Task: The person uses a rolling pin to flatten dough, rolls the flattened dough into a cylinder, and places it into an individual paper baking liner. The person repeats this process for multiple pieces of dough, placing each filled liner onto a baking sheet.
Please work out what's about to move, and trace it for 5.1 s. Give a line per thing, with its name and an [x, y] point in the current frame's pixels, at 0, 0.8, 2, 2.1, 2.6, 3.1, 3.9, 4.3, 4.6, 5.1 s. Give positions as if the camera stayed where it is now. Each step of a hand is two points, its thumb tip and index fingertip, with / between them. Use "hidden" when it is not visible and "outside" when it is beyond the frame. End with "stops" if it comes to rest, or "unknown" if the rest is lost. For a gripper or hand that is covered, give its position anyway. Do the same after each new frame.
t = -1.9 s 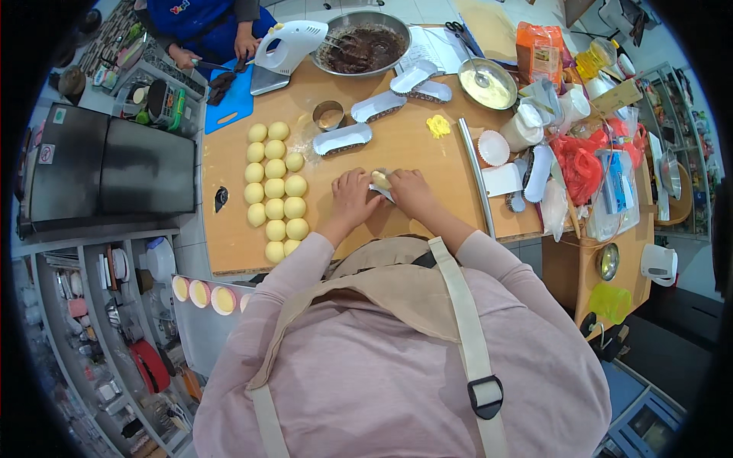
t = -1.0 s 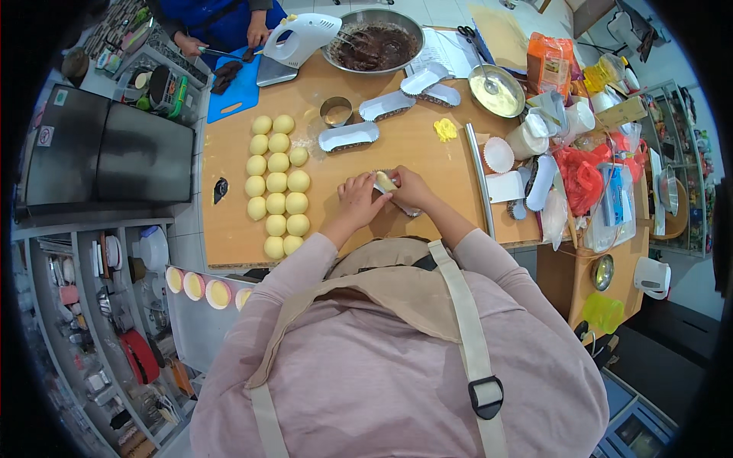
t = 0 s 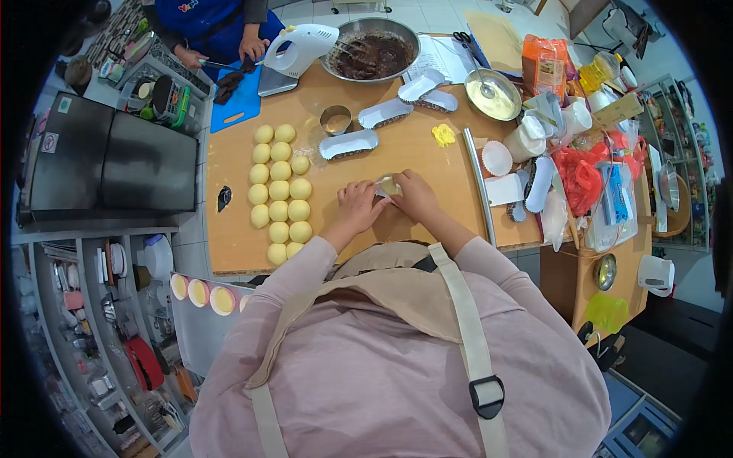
oblong paper baking liner: [389, 192] [403, 199] [397, 198] [397, 198] [401, 200] stops
yellow dough log: [391, 188] [403, 198] [390, 188] [391, 189] [400, 196] [406, 199] [400, 195] [398, 194] [401, 196] [405, 199]
left hand: [389, 202]/[377, 185] [391, 192]/[381, 182] [391, 204]/[385, 187] [392, 206]/[386, 188] [397, 213]/[385, 189] [402, 217]/[393, 185] [414, 237]/[415, 209] [414, 239]/[413, 210] [409, 239]/[411, 210] [413, 230]/[408, 201]
right hand: [395, 195]/[395, 182] [394, 170]/[396, 164] [403, 200]/[396, 193] [405, 204]/[399, 198] [418, 209]/[414, 206] [429, 213]/[423, 202] [426, 222]/[423, 217] [428, 221]/[422, 215] [428, 222]/[423, 219] [428, 214]/[423, 208]

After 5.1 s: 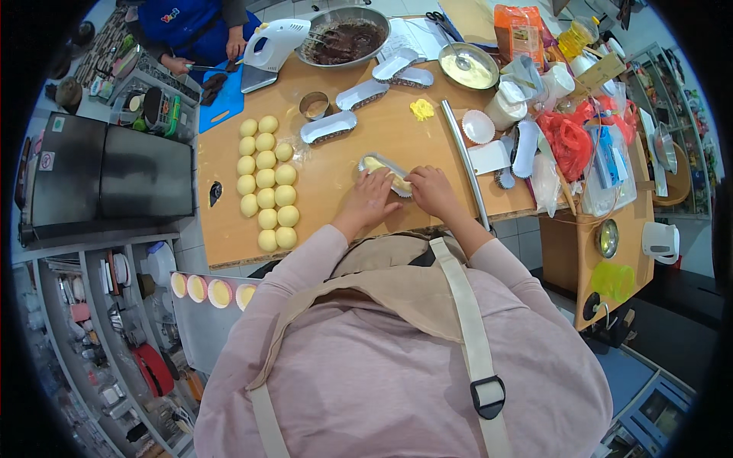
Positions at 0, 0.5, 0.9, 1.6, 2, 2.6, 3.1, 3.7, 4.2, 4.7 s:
oblong paper baking liner: [388, 175] [390, 174] [394, 171] [381, 166] [391, 172] [388, 170] [380, 170] [320, 208] [283, 286] [270, 311]
yellow dough log: [389, 175] [391, 172] [394, 171] [379, 165] [393, 171] [385, 168] [379, 166] [319, 207] [283, 286] [270, 311]
left hand: [400, 206]/[393, 177] [396, 201]/[388, 170] [392, 190]/[377, 159] [384, 194]/[377, 170] [391, 196]/[386, 169] [406, 205]/[407, 178] [380, 180]/[353, 173] [296, 216]/[308, 200] [257, 287]/[258, 263] [243, 312]/[244, 289]
right hand: [414, 188]/[409, 183] [414, 183]/[408, 174] [420, 181]/[419, 166] [387, 192]/[389, 176] [411, 176]/[410, 169] [416, 176]/[416, 164] [409, 175]/[405, 171] [354, 213]/[346, 197] [249, 274]/[242, 259] [232, 298]/[223, 294]

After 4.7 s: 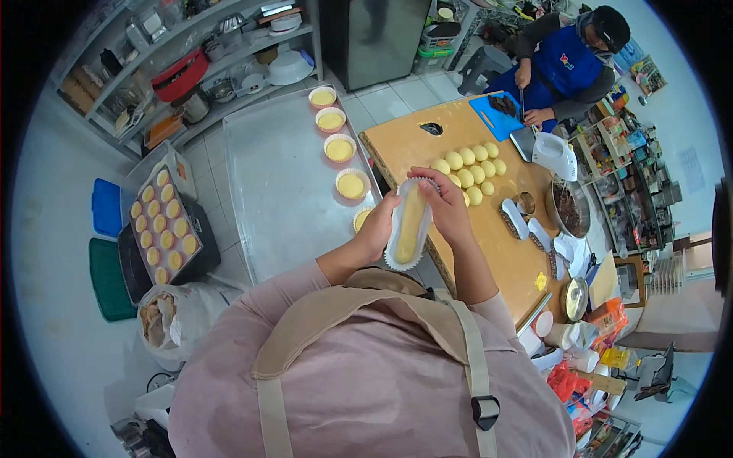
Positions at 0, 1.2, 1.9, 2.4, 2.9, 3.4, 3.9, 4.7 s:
oblong paper baking liner: [409, 224] [380, 210] [368, 202] [393, 216] [450, 275] [391, 263] [278, 259] [285, 263]
yellow dough log: [409, 224] [380, 210] [368, 201] [393, 215] [451, 273] [391, 262] [278, 259] [285, 262]
left hand: [400, 196]/[416, 191] [368, 182]/[371, 169] [372, 198]/[369, 183] [393, 218]/[387, 190] [439, 277]/[436, 246] [367, 240]/[367, 220] [262, 240]/[276, 244] [271, 272]/[262, 255]
right hand: [420, 184]/[412, 172] [382, 192]/[385, 179] [379, 207]/[379, 195] [398, 225]/[400, 204] [443, 277]/[446, 253] [403, 270]/[408, 249] [315, 240]/[313, 239] [317, 255]/[320, 244]

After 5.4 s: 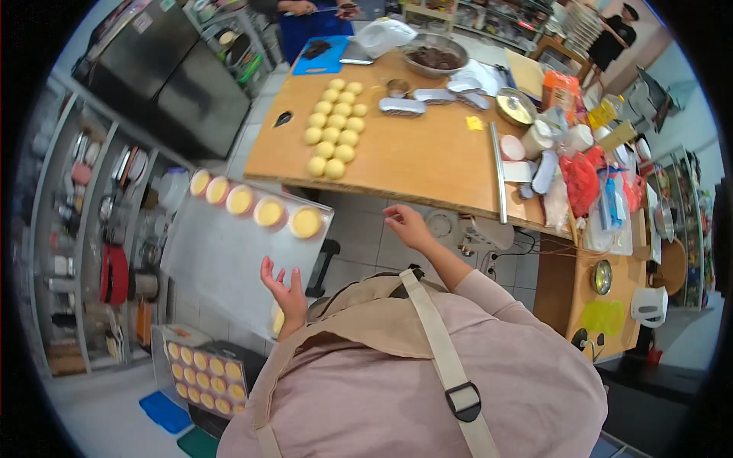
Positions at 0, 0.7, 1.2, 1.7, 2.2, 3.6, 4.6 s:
metal rolling pin: [498, 172] [494, 169] [496, 163] [495, 163] [494, 160] [440, 160] [439, 174]
yellow dough piece: [313, 136] [313, 136] [311, 142] [310, 144] [298, 120] [426, 169] [426, 169]
left hand: [296, 270]/[267, 259] [312, 174]/[316, 155] [309, 155]/[320, 139] [313, 153]/[316, 140] [295, 128]/[303, 113] [412, 143]/[405, 126] [411, 175]/[409, 151]
right hand: [387, 220]/[387, 213] [495, 217]/[498, 209] [490, 209]/[498, 190] [494, 202]/[501, 183] [490, 204]/[500, 188] [452, 165]/[460, 152] [452, 189]/[463, 172]

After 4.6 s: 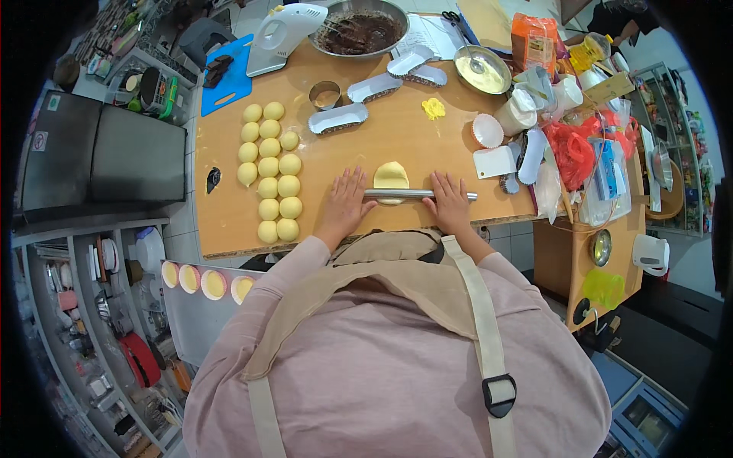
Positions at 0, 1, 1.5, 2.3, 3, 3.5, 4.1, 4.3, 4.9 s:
metal rolling pin: [407, 194] [407, 178] [405, 145] [401, 107] [401, 105] [476, 150] [476, 151] [475, 150] [467, 165]
yellow dough piece: [391, 182] [391, 182] [391, 182] [391, 182] [391, 182] [393, 178] [391, 179] [391, 181] [399, 169]
left hand: [374, 202]/[364, 173] [372, 188]/[361, 160] [366, 150]/[353, 123] [371, 142]/[360, 114] [386, 190]/[383, 152] [391, 159]/[391, 146] [402, 161]/[395, 151] [412, 165]/[400, 155] [434, 200]/[418, 180]
right hand: [425, 199]/[434, 174] [428, 180]/[430, 160] [423, 150]/[426, 128] [417, 151]/[421, 133] [427, 155]/[431, 145] [468, 199]/[479, 188] [469, 198]/[481, 185] [468, 198]/[482, 182] [425, 173]/[413, 178]

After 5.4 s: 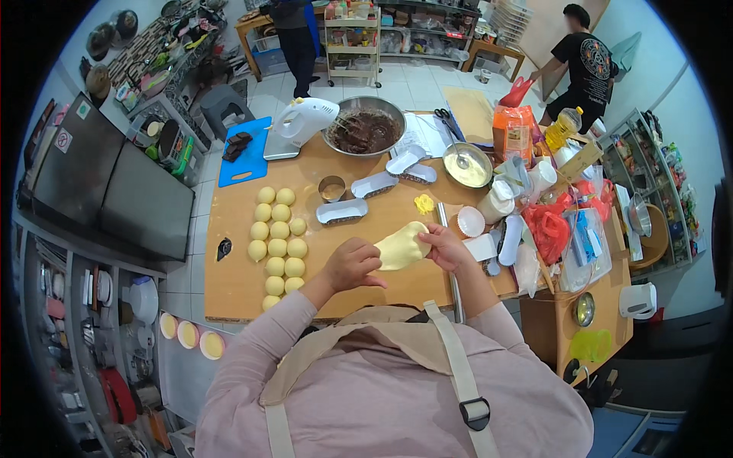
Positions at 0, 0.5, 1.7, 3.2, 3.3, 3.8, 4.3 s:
yellow dough piece: [401, 246] [379, 255] [384, 274] stops
left hand: [386, 285]/[375, 264] [366, 255]/[374, 245] [364, 281]/[358, 259] [375, 278]/[378, 262] [375, 275]/[377, 265] [377, 285]/[379, 274] [372, 292]/[373, 272]
right hand: [422, 230]/[412, 229] [390, 244]/[383, 243] [408, 272]/[418, 255] [395, 271]/[392, 264] [394, 269]/[393, 265] [395, 278]/[393, 275] [403, 286]/[399, 273]

